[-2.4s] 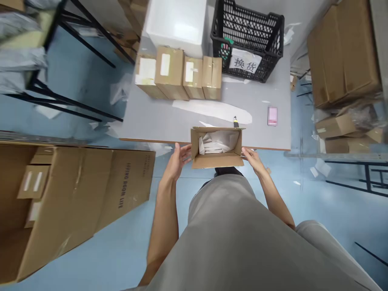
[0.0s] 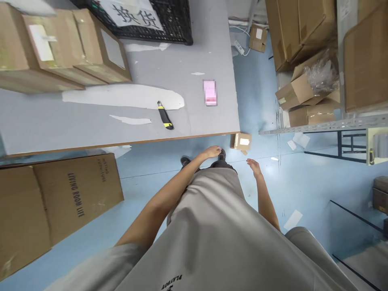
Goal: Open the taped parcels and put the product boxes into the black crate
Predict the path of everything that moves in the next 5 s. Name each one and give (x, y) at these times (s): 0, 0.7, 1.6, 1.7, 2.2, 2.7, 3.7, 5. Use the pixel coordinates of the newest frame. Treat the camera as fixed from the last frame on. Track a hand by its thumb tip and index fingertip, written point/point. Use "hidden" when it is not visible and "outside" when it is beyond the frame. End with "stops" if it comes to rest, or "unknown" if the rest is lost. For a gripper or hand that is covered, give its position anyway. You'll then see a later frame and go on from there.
small taped parcel with white labels: outside outside outside outside outside outside (90, 132) (88, 129)
right hand: (246, 157)/(247, 161) (112, 125)/(131, 123) outside/(13, 93) outside/(6, 98) outside outside (108, 140)/(121, 127) (109, 138)/(117, 133)

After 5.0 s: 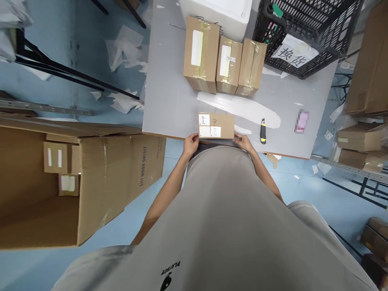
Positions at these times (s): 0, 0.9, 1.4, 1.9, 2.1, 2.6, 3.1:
small taped parcel with white labels: (216, 127) (216, 130) (233, 129) (234, 129) (222, 127) (213, 129) (226, 131)
left hand: (199, 138)/(201, 135) (200, 130)/(198, 130) (230, 143)/(235, 138) (228, 134)/(228, 127) (214, 134)/(213, 126) (204, 131)/(200, 126) (212, 122)/(209, 129)
right hand: (231, 139)/(230, 134) (231, 127)/(232, 131) (250, 127)/(252, 130) (249, 124)/(243, 123) (237, 123)/(228, 121) (223, 128)/(219, 126) (244, 129)/(246, 124)

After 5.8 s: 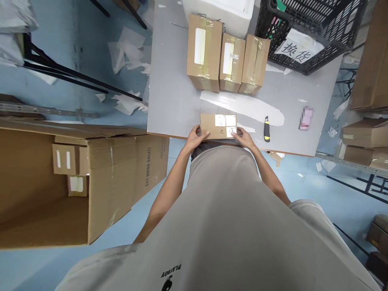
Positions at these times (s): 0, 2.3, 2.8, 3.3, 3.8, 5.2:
row of three taped parcels: (228, 59) (216, 54) (210, 50) (208, 62) stops
black and yellow utility knife: (267, 129) (267, 129) (267, 129) (267, 125) (252, 122) (210, 125)
right hand: (230, 133)/(234, 128) (238, 81)/(247, 78) (237, 84)/(246, 82) (264, 129)/(269, 126) (249, 117)/(250, 117) (212, 128)/(215, 127)

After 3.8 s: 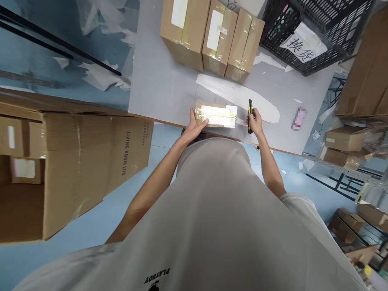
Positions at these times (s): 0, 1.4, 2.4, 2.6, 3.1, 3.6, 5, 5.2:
small taped parcel with white labels: (216, 116) (211, 114) (216, 118) (219, 119) (223, 122) (224, 125) (212, 117) (210, 115)
black and yellow utility knife: (250, 116) (206, 113) (242, 117) (245, 119) (252, 127) (246, 131) (234, 123) (236, 120)
left hand: (209, 120)/(193, 103) (201, 122)/(203, 110) (204, 123)/(201, 110) (205, 122)/(203, 110) (209, 123)/(207, 112) (210, 125)/(209, 114) (214, 115)/(209, 102) (205, 111)/(199, 96)
right hand: (246, 111)/(247, 111) (208, 117)/(211, 117) (231, 120)/(229, 121) (237, 122)/(235, 123) (247, 129)/(242, 129) (247, 134)/(243, 132) (233, 126)/(231, 124) (229, 123)/(231, 124)

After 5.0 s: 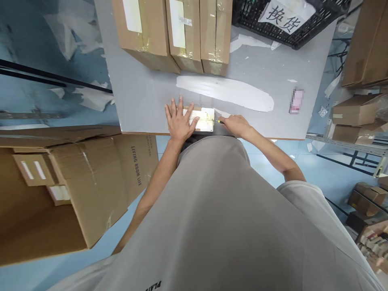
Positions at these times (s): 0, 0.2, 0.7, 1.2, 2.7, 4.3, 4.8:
small taped parcel with white labels: (199, 120) (195, 118) (196, 110) (218, 107) stops
black and yellow utility knife: (222, 121) (223, 118) (221, 116) (238, 103) (208, 117) (205, 119) (243, 106)
left hand: (200, 117)/(194, 103) (189, 115)/(181, 99) (183, 107)/(177, 93) (201, 104)/(203, 101) (201, 103)/(200, 102) (201, 106)/(199, 105) (209, 104)/(204, 99)
right hand: (223, 124)/(221, 122) (217, 122)/(221, 123) (205, 112)/(216, 118) (230, 103)/(235, 102) (211, 126)/(210, 121) (212, 127)/(206, 129) (233, 110)/(235, 112)

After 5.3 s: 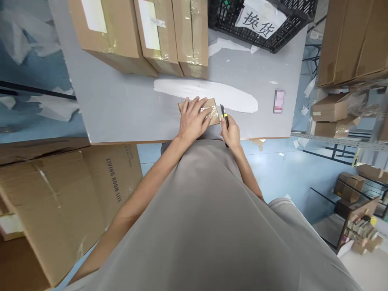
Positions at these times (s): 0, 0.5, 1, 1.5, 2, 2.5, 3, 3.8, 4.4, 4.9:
small taped parcel with white labels: (201, 112) (200, 112) (200, 112) (202, 113) (191, 116) (181, 119) (192, 122) (192, 120) stops
black and yellow utility knife: (225, 117) (220, 117) (219, 118) (224, 119) (228, 119) (211, 116) (211, 112) (187, 122) (210, 115) (230, 108)
left hand: (215, 119)/(216, 109) (214, 118)/(215, 108) (215, 119)/(215, 110) (213, 117)/(212, 111) (188, 116)/(187, 113) (158, 126)/(154, 115) (181, 128)/(173, 114) (177, 130)/(176, 114) stops

